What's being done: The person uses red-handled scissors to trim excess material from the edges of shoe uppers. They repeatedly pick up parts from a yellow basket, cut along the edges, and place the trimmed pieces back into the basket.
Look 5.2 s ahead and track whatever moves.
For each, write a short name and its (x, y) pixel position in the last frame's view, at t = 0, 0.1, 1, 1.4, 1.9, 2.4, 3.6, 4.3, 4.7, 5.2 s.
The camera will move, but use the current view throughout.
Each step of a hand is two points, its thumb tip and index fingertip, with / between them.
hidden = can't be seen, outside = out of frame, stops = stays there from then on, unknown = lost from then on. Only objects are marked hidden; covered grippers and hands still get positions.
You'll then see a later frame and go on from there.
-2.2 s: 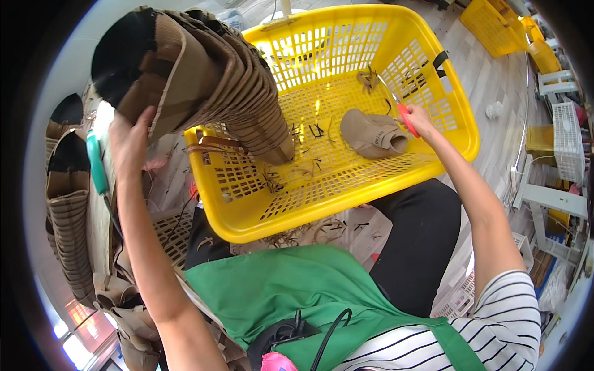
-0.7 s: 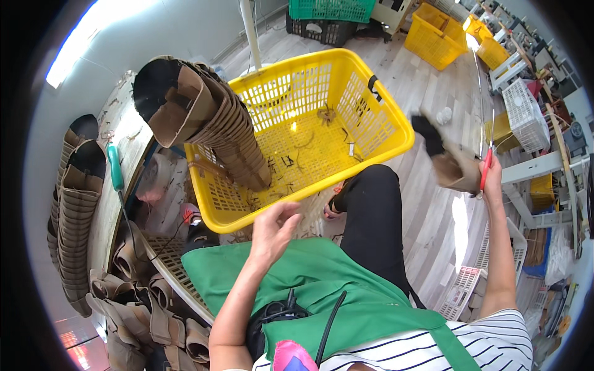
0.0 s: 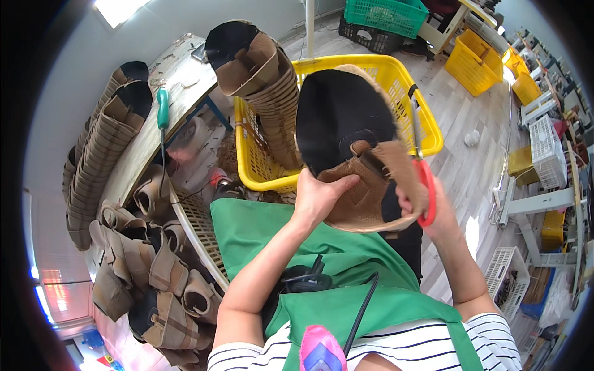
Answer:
red-handled scissors: (420, 167) (410, 169) (405, 201) (404, 203) (399, 214) (402, 213) (373, 193) (376, 200) (379, 196) (374, 189)
tan and black shoe upper: (357, 148) (344, 155) (347, 156) (346, 157) (342, 151) hidden (347, 160) (344, 159) (343, 159) (343, 154)
left hand: (354, 176)/(344, 161) (346, 174)/(337, 164) (332, 199)/(328, 182) (331, 200)/(329, 181) (326, 199)/(322, 182) unknown
right hand: (410, 177)/(405, 179) (401, 177)/(399, 181) (399, 202)/(387, 208) (395, 210)/(393, 216) (396, 235)/(395, 230) (397, 228)/(399, 229) (371, 214)/(379, 193) (377, 216)/(384, 197) (381, 211)/(388, 196) (382, 202)/(386, 188)

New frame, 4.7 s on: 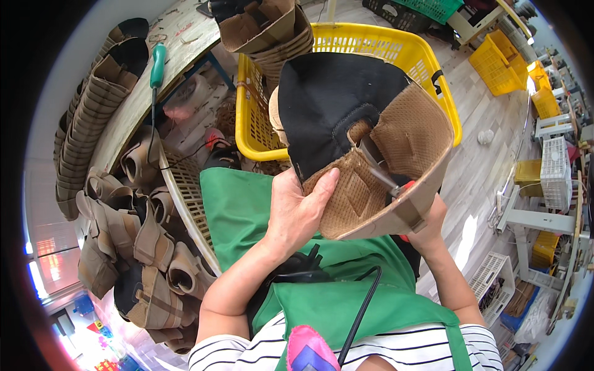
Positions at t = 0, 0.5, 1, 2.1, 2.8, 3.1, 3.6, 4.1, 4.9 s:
red-handled scissors: (395, 190) (390, 180) (435, 163) (452, 128) (418, 107) (212, 100) (184, 52) (188, 57) (188, 57)
tan and black shoe upper: (364, 144) (365, 137) (212, 21) outside hidden hidden hidden hidden hidden
stack of nested shoe uppers: (269, 39) (269, 39) (269, 39) (269, 39) (291, 21) (265, 32) (267, 36) (289, 21) (273, 55)
large yellow plastic basket: (345, 91) (345, 91) (345, 91) (344, 104) (342, 88) stops
left hand: (338, 172)/(341, 160) (333, 171)/(333, 160) (194, 49)/(183, 46) (252, 18)/(223, 7) (292, 38)/(278, 22) (304, 37)/(289, 30) (294, 44)/(285, 37) (277, 39)/(275, 29) (272, 44)/(271, 35)
right hand: (393, 205)/(404, 191) (395, 195)/(402, 181) (427, 169)/(435, 164) (446, 128)/(457, 129) (411, 106)/(414, 101) (236, 113)/(237, 110) (184, 69)/(189, 63) (256, 121)/(256, 122) (300, 106)/(305, 109)

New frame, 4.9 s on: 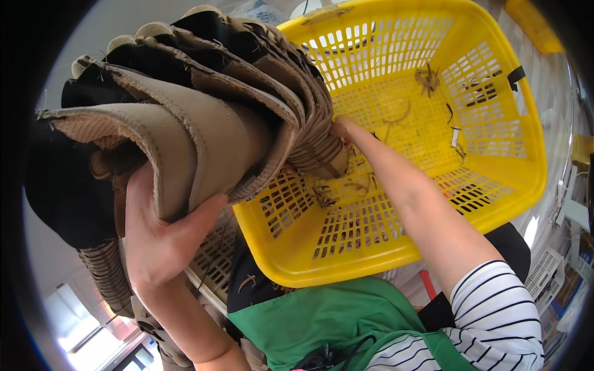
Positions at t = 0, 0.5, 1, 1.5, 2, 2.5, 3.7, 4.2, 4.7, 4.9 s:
stack of nested shoe uppers: (255, 111) (294, 114) (380, 149) (382, 148) (379, 145) (365, 95) (363, 89) stops
large yellow plastic basket: (385, 144) (385, 144) (385, 144) (385, 144) (385, 144) (385, 144) (372, 130) (378, 120) stops
left hand: (217, 200)/(208, 150) (211, 200)/(200, 142) (336, 203)/(331, 188) (333, 168)/(314, 176) (332, 160)/(318, 159) (316, 112)/(305, 123) (393, 243)/(394, 231) (271, 343)/(257, 328) (236, 332)/(225, 317) (214, 314)/(202, 302)
right hand: (330, 133)/(338, 131) (386, 119)/(377, 116) (446, 134)/(446, 129) (489, 135)/(501, 142) (475, 118)/(476, 120) (462, 86)/(468, 89) (464, 283)/(467, 272) unknown

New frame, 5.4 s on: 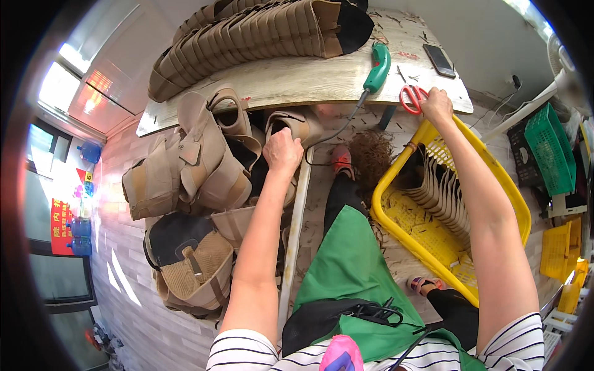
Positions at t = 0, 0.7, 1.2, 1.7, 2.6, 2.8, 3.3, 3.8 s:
red-handled scissors: (411, 93) (440, 121) (468, 257) (522, 286) (449, 307) (456, 307) (452, 315) (450, 312)
tan and black shoe upper: (292, 126) (218, 145) (445, 208) (474, 256) (471, 288) (471, 288) (472, 293) (472, 285)
left hand: (298, 138)/(287, 136) (183, 136)/(188, 133) (376, 229)/(395, 210) (443, 285)/(446, 257) (441, 321)/(447, 298) (439, 322)/(445, 298) (437, 322)/(444, 308) (435, 318)/(441, 304)
right hand: (422, 101)/(431, 95) (430, 129)/(433, 127) (459, 232)/(464, 218) (502, 280)/(517, 269) (438, 313)/(438, 300) (440, 316)/(440, 302) (446, 322)/(439, 305) (440, 321)/(433, 309)

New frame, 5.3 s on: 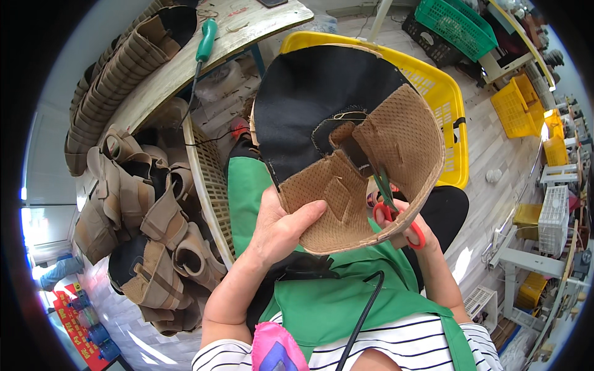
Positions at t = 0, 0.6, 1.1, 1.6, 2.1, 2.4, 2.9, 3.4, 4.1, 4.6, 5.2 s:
red-handled scissors: (389, 204) (389, 196) (391, 199) (390, 196) (388, 204) (380, 192) (380, 193) (383, 190) (377, 200) (386, 207) (388, 213)
tan and black shoe upper: (347, 147) (339, 143) (346, 146) (363, 160) (350, 148) (354, 153) (359, 155) (360, 155) (358, 151) stops
left hand: (323, 203)/(331, 183) (318, 198)/(324, 180) (324, 201)/(331, 182) (334, 215)/(340, 196) (327, 204)/(332, 185) (334, 206)/(339, 186) (333, 209)/(333, 180) (333, 203)/(331, 173) (325, 193)/(328, 176) (313, 194)/(319, 179) (314, 195)/(320, 180)
right hand: (386, 216)/(377, 206) (384, 223)/(378, 211) (387, 209)/(377, 197) (386, 217)/(378, 210) (381, 226)/(380, 212) (377, 207)/(387, 190) (375, 207)/(382, 187) (379, 201)/(387, 190) (381, 212)/(386, 201) (377, 224)/(382, 210) (376, 228)/(383, 224)

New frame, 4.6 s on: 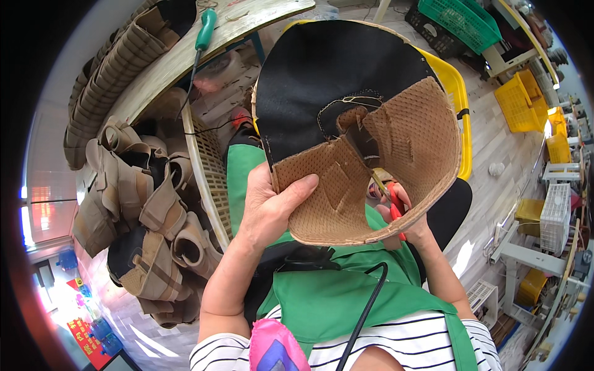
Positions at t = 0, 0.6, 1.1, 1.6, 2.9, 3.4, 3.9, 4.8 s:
red-handled scissors: (389, 196) (391, 202) (391, 203) (391, 202) (440, 152) (439, 160) (445, 164) (448, 156)
tan and black shoe upper: (357, 132) (359, 132) (359, 134) (361, 135) (362, 152) (368, 160) (367, 169) (375, 172)
left hand: (314, 178)/(321, 164) (316, 180)/(322, 165) (317, 180)/(323, 165) (319, 180)/(325, 165) (319, 149)/(335, 140) (329, 152)/(347, 143) (329, 158)/(350, 149) (328, 161)/(344, 152)
right hand: (380, 213)/(385, 199) (379, 217)/(386, 213) (379, 217)/(386, 212) (381, 219)/(388, 216) (458, 160)/(462, 146) (455, 164)/(460, 150) (461, 163)/(465, 154) (461, 159)/(464, 149)

